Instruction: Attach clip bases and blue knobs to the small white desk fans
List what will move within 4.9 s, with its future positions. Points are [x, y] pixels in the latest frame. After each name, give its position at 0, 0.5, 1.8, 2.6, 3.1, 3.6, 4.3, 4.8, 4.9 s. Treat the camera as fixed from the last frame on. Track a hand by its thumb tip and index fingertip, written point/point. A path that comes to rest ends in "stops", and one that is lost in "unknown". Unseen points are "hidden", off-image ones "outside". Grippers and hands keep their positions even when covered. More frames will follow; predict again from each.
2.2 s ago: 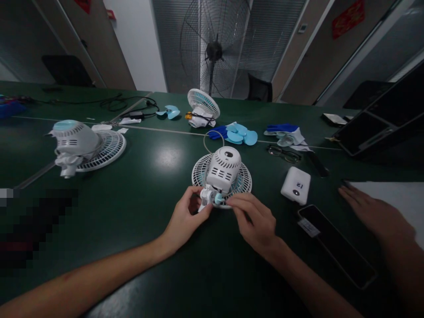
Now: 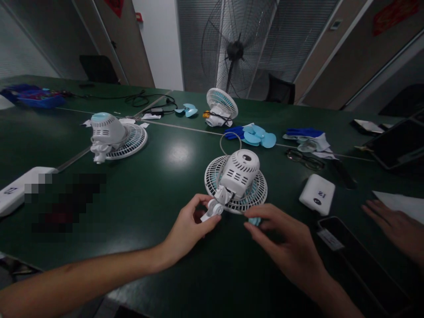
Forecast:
white clip base bracket: [212, 210] [215, 199] [223, 206] stops
blue knob screw: [254, 221] [249, 197] [233, 199] stops
left hand: [220, 217]/[214, 204] [225, 204]/[215, 198] [222, 201]/[221, 198] stops
right hand: [249, 225]/[245, 216] [245, 199]/[248, 191] [238, 204]/[235, 196] [239, 202]/[237, 203] [241, 206]/[233, 196] [243, 207]/[232, 199] [239, 203]/[232, 197] [238, 203]/[236, 201] [238, 201]/[237, 203]

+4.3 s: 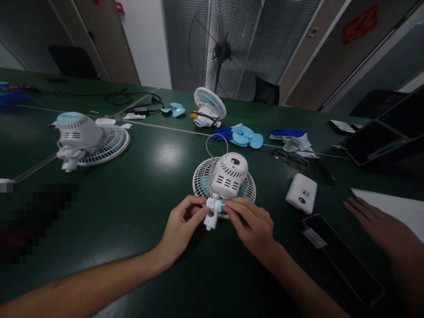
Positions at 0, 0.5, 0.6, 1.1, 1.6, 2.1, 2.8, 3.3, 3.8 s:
white desk fan with black-marked motor cap: [227, 178] [226, 178] [226, 177] [226, 178] [227, 179] [212, 175] [146, 120] stops
white clip base bracket: [211, 214] [210, 214] [211, 214] [210, 213] [211, 211] [170, 170] [131, 131] [137, 131] [137, 131]
blue knob screw: [221, 207] [220, 207] [220, 207] [219, 206] [217, 206] [183, 170] [142, 127] stops
left hand: [208, 209]/[208, 205] [208, 209]/[207, 204] [209, 209]/[208, 204] [208, 208]/[207, 204] [216, 216]/[215, 190] [186, 172]/[190, 167] [136, 138]/[127, 126] [85, 159]/[85, 152] [85, 152]/[77, 149]
right hand: [228, 210]/[220, 205] [227, 210]/[224, 209] [227, 208]/[226, 211] [228, 213]/[222, 207] [229, 213]/[224, 212] [237, 208]/[231, 207] [233, 208]/[226, 207] stops

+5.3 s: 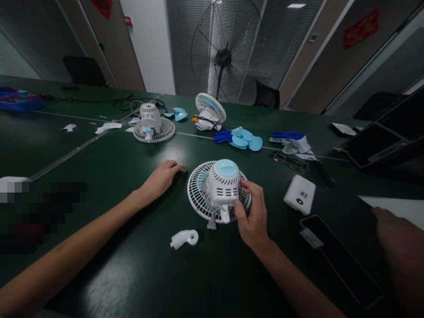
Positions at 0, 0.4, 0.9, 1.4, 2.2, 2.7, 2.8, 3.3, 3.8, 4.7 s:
white clip base bracket: [184, 238] [185, 238] [171, 208] [183, 197] [198, 209] [200, 210] [200, 211] stops
white knob screw: hidden [209, 245] [220, 212] [214, 213] [219, 212] [223, 212] [221, 213] [216, 213] stops
left hand: [179, 170]/[187, 168] [207, 249]/[213, 225] [174, 213]/[180, 203] [183, 200]/[191, 195] [199, 216]/[205, 201] [199, 218]/[202, 203] [201, 220]/[204, 206] stops
right hand: [239, 201]/[243, 181] [207, 254]/[204, 237] [220, 219]/[220, 206] [218, 220]/[213, 207] [222, 215]/[217, 205] [224, 216]/[221, 204] [222, 215]/[218, 204] [215, 217]/[213, 206] [219, 216]/[213, 209] [219, 212]/[217, 214]

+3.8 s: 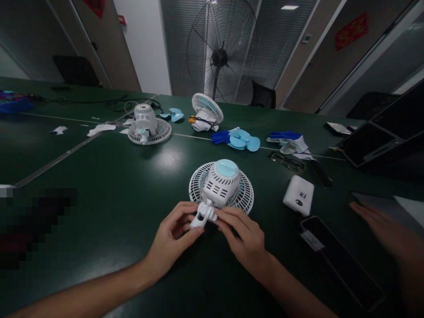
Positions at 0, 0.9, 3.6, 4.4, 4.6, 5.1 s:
white desk fan with blue motor cap: [221, 185] [221, 185] [221, 185] [221, 185] [221, 185] [210, 194]
white clip base bracket: [201, 217] [201, 218] [199, 217] [202, 219] [200, 218] [175, 215]
left hand: [201, 228]/[202, 212] [202, 229]/[202, 214] [119, 204]/[116, 183] [207, 227]/[205, 216] [205, 224]/[204, 214] [179, 218]/[187, 207]
right hand: [219, 222]/[213, 214] [218, 218]/[217, 219] [215, 219]/[214, 217] [219, 218]/[217, 221] [216, 224]/[213, 213] [230, 217]/[225, 220]

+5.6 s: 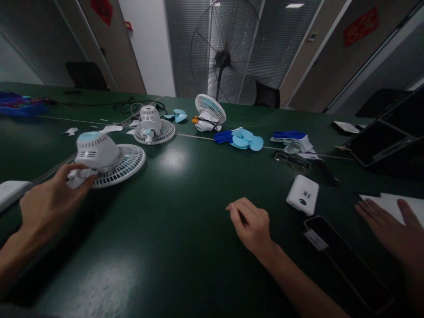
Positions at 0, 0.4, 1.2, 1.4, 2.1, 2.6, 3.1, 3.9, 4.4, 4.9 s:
white desk fan with black-marked motor cap: [153, 125] [153, 125] [156, 126] [162, 135] [207, 198] stops
white desk fan with blue motor cap: [106, 158] [99, 142] stops
white clip base bracket: hidden hidden [159, 143] [159, 143] [203, 193] [245, 240] [234, 266] [214, 283] [182, 264] [192, 243]
blue knob screw: [148, 133] [148, 133] [148, 133] [148, 133] [148, 133] [164, 172] [206, 274] [245, 208] [225, 228] [221, 232]
white clip base bracket: [78, 178] [81, 171] [86, 158] stops
left hand: [93, 178]/[81, 168] [125, 141]/[113, 126] [157, 133]/[157, 129] [161, 145]/[164, 141] [170, 179]/[177, 169] [192, 149]/[191, 148] [184, 258]/[205, 252] [211, 311]/[229, 296] [183, 307]/[184, 275] [194, 275]/[194, 250]
right hand: [233, 207]/[228, 212] [233, 207]/[228, 213] [232, 207]/[227, 213] [231, 205]/[225, 209] [234, 198]/[230, 186] [246, 198]/[238, 196] [227, 279]/[222, 252] [240, 211]/[240, 203] [220, 233]/[227, 228] [217, 239]/[222, 231]

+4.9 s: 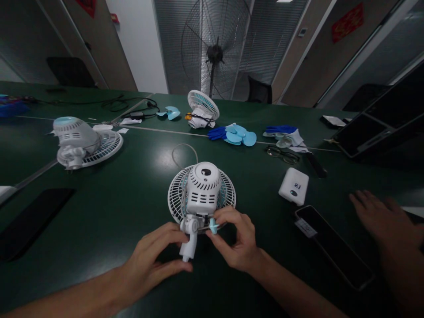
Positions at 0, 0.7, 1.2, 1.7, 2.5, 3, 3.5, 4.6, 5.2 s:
white clip base bracket: [189, 239] [194, 244] [192, 245] [197, 242] stops
blue knob screw: [213, 226] [209, 220] [201, 223] stops
left hand: [189, 269]/[189, 246] [192, 259]/[193, 245] [188, 261]/[189, 243] [197, 232]/[202, 218] [196, 233]/[201, 221] stops
right hand: [211, 233]/[216, 225] [205, 230]/[211, 224] [204, 230]/[204, 231] [216, 228]/[203, 226] [212, 237]/[204, 234] [212, 235]/[204, 233] [213, 236]/[204, 231] [209, 231]/[202, 226] [209, 227]/[207, 217]

